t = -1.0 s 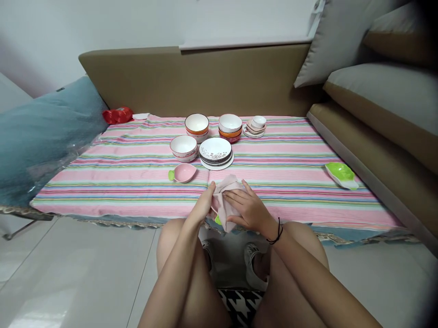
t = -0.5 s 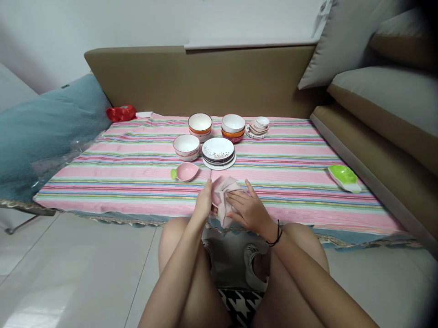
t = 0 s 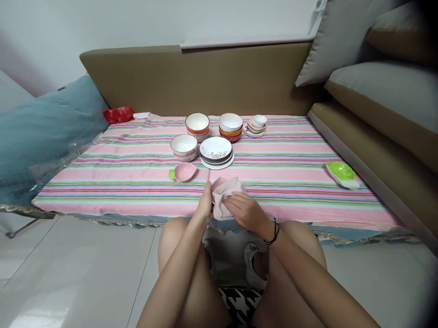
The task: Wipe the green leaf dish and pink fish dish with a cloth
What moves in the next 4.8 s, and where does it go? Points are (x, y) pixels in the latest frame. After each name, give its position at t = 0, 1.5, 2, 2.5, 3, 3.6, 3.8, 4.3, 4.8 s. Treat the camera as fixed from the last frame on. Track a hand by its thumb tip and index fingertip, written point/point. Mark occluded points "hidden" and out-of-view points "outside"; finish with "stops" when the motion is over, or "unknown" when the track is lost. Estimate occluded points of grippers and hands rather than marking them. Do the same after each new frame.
large pink dish with green fin: (218, 189) (239, 184) (230, 182) (222, 181) (225, 184) (219, 178) (225, 180) (234, 189) (229, 188)
pale pink cloth: (227, 196) (257, 189) (255, 180) (247, 177) (249, 175) (248, 183) (259, 186) (252, 181) (238, 183)
left hand: (210, 178)/(223, 190) (225, 184)/(225, 186) (216, 181)/(217, 181) (206, 179)/(212, 170) (210, 181)/(216, 173) (201, 181)/(205, 172) (207, 180)/(212, 174) (223, 185)/(227, 187) (222, 183)/(224, 187)
right hand: (230, 210)/(220, 206) (266, 172)/(262, 171) (265, 180)/(252, 188) (240, 196)/(239, 192) (238, 194)/(239, 175) (255, 188)/(252, 197) (272, 183)/(272, 202) (253, 185)/(248, 195) (235, 196)/(228, 192)

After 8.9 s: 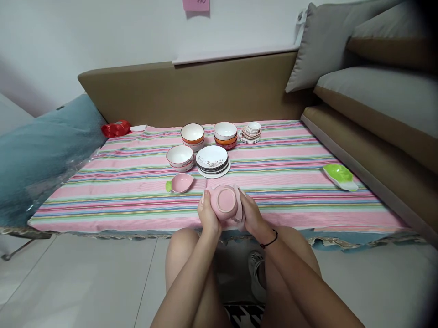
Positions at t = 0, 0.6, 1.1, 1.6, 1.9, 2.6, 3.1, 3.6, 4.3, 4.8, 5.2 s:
large pink dish with green fin: (224, 201) (238, 205) (228, 200) (237, 204) (232, 200) (237, 215) (229, 208) (234, 221) (228, 206) (226, 211) (226, 207)
pale pink cloth: (238, 206) (253, 200) (243, 197) (252, 197) (246, 193) (245, 200) (238, 193) (237, 201) (251, 196) (234, 206) (241, 212)
left hand: (209, 190)/(213, 192) (226, 191)/(226, 206) (214, 189)/(220, 195) (222, 192)/(227, 197) (217, 190)/(227, 189) (230, 198)/(230, 208) (218, 192)/(221, 198) (231, 199)/(233, 207) (217, 191)/(220, 198) (223, 192)/(226, 198) (217, 190)/(222, 194)
right hand: (240, 189)/(232, 192) (249, 185)/(245, 188) (241, 192)/(235, 187) (249, 187)/(245, 182) (247, 189)/(239, 182) (242, 192)/(243, 208) (238, 191)/(229, 191) (236, 198)/(238, 208) (251, 191)/(243, 193) (233, 198)/(229, 192) (242, 190)/(236, 192)

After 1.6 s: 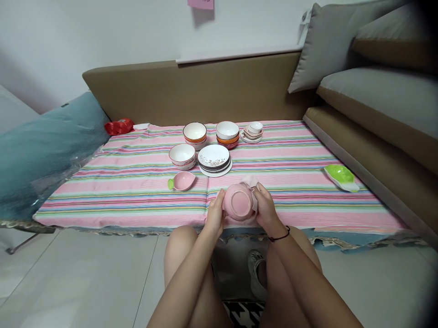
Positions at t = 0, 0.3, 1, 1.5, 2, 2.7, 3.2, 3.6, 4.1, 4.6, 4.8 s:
large pink dish with green fin: (238, 202) (233, 198) (238, 212) (230, 205) (235, 219) (229, 204) (227, 209) (227, 205) (230, 213) stops
pale pink cloth: (253, 195) (247, 191) (246, 198) (239, 191) (238, 199) (252, 194) (235, 204) (242, 209) (236, 205) (236, 211) (237, 211)
left hand: (224, 190)/(228, 195) (219, 188)/(228, 188) (231, 195)/(231, 205) (219, 189)/(222, 196) (232, 197)/(234, 205) (218, 188)/(221, 196) (225, 190)/(228, 196) (218, 187)/(223, 192) (227, 192)/(229, 201) (223, 191)/(224, 207) (222, 190)/(226, 203)
right hand: (250, 185)/(246, 181) (248, 187)/(241, 180) (243, 190)/(244, 205) (240, 189)/(231, 189) (238, 196)/(239, 206) (252, 190)/(244, 191) (234, 196)/(230, 190) (244, 188)/(237, 191) (235, 198)/(230, 196) (231, 202)/(228, 207) (236, 196)/(226, 194)

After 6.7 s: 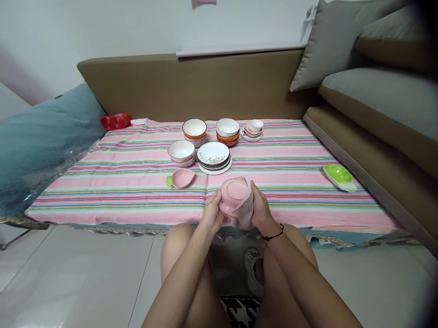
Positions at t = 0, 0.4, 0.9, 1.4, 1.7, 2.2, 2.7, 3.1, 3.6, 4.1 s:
large pink dish with green fin: (234, 196) (243, 196) (229, 190) (239, 193) (235, 192) (232, 187) (231, 190) (223, 193) stops
pale pink cloth: (245, 208) (255, 204) (242, 200) (253, 201) (247, 204) (243, 202) (255, 191) (236, 196) stops
left hand: (223, 188)/(225, 190) (234, 193)/(237, 194) (217, 187)/(231, 183) (228, 190)/(243, 192) (225, 191)/(237, 190) (220, 186)/(229, 184) (218, 187)/(221, 189) (220, 189)/(220, 193) (220, 188)/(218, 195) (214, 187)/(214, 190)
right hand: (251, 180)/(242, 183) (257, 179)/(249, 184) (242, 186)/(239, 183) (261, 178)/(251, 188) (252, 182)/(245, 184) (245, 187)/(241, 187) (261, 182)/(251, 185) (237, 204)/(227, 191) (242, 201)/(231, 195) (239, 202)/(228, 197)

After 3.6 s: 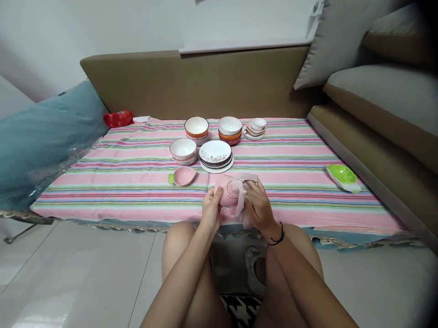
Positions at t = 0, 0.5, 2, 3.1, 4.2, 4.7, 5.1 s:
large pink dish with green fin: (228, 192) (225, 193) (226, 192) (227, 192) (239, 202) (239, 192) (234, 190)
pale pink cloth: (242, 196) (239, 197) (241, 195) (250, 196) (249, 196) (267, 187) (265, 181)
left hand: (222, 186)/(220, 193) (215, 185)/(215, 189) (217, 185)/(217, 187) (215, 185)/(217, 185) (235, 194)/(237, 198) (243, 208)/(224, 180) (245, 209)/(217, 178)
right hand: (243, 199)/(232, 193) (241, 200)/(229, 195) (246, 196)/(235, 194) (255, 183)/(242, 185) (242, 195)/(249, 208) (283, 178)/(270, 174) (280, 175)/(265, 166)

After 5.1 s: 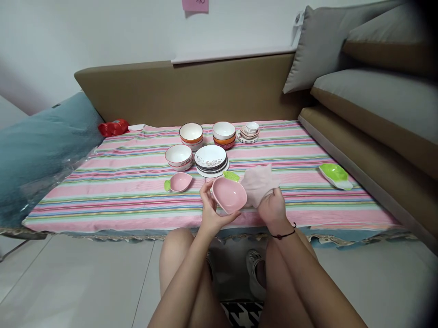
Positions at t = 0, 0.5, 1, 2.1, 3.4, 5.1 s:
large pink dish with green fin: (229, 194) (240, 202) (243, 209) (215, 195) (318, 172) (312, 175)
pale pink cloth: (259, 184) (255, 187) (247, 190) (239, 199) (237, 196) (237, 196)
left hand: (241, 213)/(212, 183) (246, 226)/(223, 183) (247, 237)/(227, 184) (217, 207)/(197, 181) (216, 188)/(224, 183) (224, 199)/(225, 199)
right hand: (273, 177)/(259, 169) (257, 180)/(245, 172) (249, 182)/(246, 184) (248, 185)/(251, 181) (319, 179)/(324, 181) (298, 177)/(306, 187)

